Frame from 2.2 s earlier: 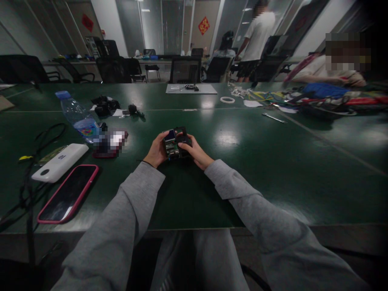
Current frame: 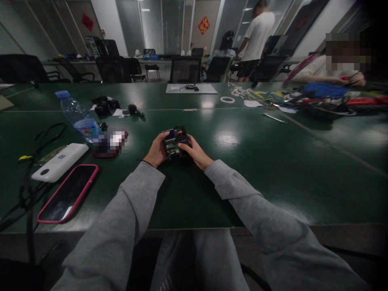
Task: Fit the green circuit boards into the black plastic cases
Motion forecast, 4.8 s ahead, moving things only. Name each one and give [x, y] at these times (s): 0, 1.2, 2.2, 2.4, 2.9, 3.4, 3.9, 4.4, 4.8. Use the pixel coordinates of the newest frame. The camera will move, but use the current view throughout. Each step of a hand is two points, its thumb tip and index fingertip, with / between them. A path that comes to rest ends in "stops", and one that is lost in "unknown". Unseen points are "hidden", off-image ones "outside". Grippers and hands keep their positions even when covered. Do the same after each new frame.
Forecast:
green circuit board with small screen: [172, 145] [171, 144] [169, 142] [169, 142] [169, 142] [170, 142] [169, 140] [172, 138] [175, 137]
right hand: [178, 144]/[180, 134] [186, 139]/[189, 130] [190, 139]/[191, 130] [192, 138]/[191, 131] [189, 140]/[187, 136] [189, 136]/[187, 130] [179, 143]/[176, 135] [171, 153]/[172, 135] [178, 146]/[180, 131]

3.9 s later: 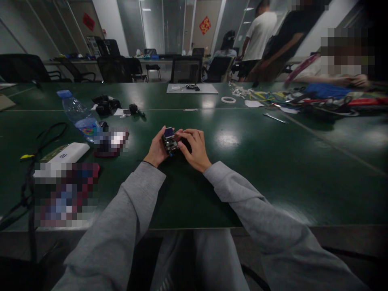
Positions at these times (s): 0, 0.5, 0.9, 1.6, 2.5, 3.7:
green circuit board with small screen: [170, 140] [173, 138] [176, 137] [180, 134] [164, 138] [164, 141]
black plastic case: [185, 145] hidden hidden hidden [184, 142] outside
left hand: [166, 127]/[176, 127] [167, 126]/[180, 126] [170, 128]/[178, 124] [180, 131]/[180, 131] [163, 128]/[166, 131] [162, 128]/[168, 133]
right hand: [180, 143]/[177, 135] [172, 153]/[173, 135] [179, 146]/[181, 131] [187, 135]/[187, 129] [189, 137]/[189, 131] [305, 145]/[326, 120]

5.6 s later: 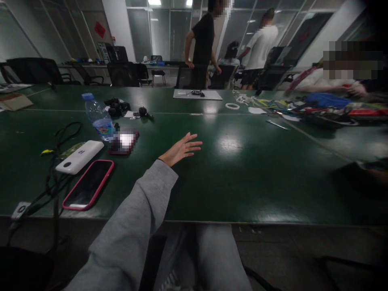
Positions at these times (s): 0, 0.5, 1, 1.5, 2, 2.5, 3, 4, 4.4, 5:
green circuit board with small screen: hidden hidden [264, 142] [194, 143] stops
black plastic case: hidden hidden [266, 144] [196, 147] [195, 145] stops
left hand: [191, 133]/[198, 135] [190, 132]/[199, 135] [190, 134]/[197, 137] [196, 145]/[194, 141] [196, 144]/[192, 138] [193, 145]/[190, 139] [194, 146]/[190, 140] [194, 142]/[187, 148] stops

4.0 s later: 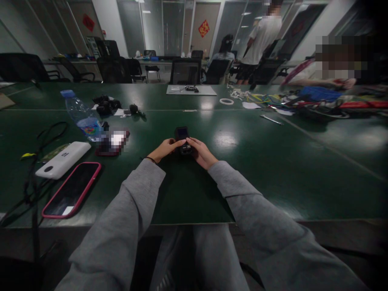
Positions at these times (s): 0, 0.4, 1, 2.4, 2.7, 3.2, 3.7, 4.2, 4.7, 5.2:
right hand: [187, 139]/[186, 138] [186, 139]/[186, 137] [185, 140]/[185, 137] [183, 147]/[185, 137] stops

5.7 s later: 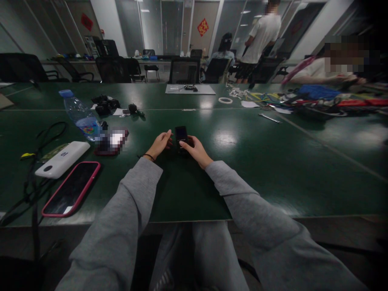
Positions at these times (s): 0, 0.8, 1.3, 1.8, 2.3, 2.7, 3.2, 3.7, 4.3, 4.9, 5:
green circuit board with small screen: [182, 138] [177, 142] stops
black plastic case: [182, 142] [181, 144] [187, 133] [190, 139] [189, 134] stops
left hand: [171, 129]/[173, 137] [170, 132]/[173, 136] [163, 128]/[170, 133] [168, 132]/[171, 134] [174, 136]/[174, 135] [173, 136]/[174, 134] [172, 135]/[174, 133] [174, 139]/[172, 136] [172, 135]/[173, 133] [170, 133]/[171, 132] [168, 132]/[169, 132]
right hand: [180, 142]/[183, 137] [181, 142]/[181, 137] [186, 140]/[192, 121] [189, 143]/[192, 132] [182, 142]/[183, 136] [176, 151]/[183, 143] [181, 150]/[182, 141] [178, 149]/[181, 140] [181, 151]/[178, 142] [180, 146]/[184, 139] [182, 143]/[185, 138]

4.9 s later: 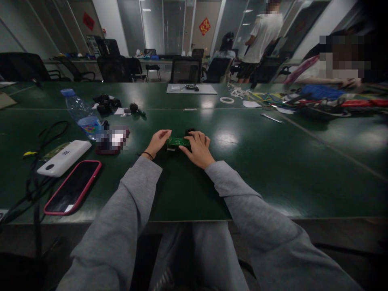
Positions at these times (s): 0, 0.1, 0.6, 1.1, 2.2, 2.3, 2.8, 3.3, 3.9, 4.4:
left hand: [171, 132]/[172, 132] [168, 132]/[170, 132] [168, 132]/[169, 133] [160, 127]/[158, 124] [167, 132]/[166, 129] [167, 132]/[166, 129] [162, 126]/[162, 122] [161, 128]/[162, 126] [165, 129]/[167, 130] [165, 130]/[166, 130]
right hand: [181, 146]/[185, 138] [183, 143]/[186, 138] [186, 139]/[187, 138] [193, 135]/[190, 138] [193, 135]/[190, 138] [193, 135]/[190, 139] [189, 138]/[187, 137] [191, 136]/[189, 137] [186, 140]/[185, 137] [186, 139]/[185, 137]

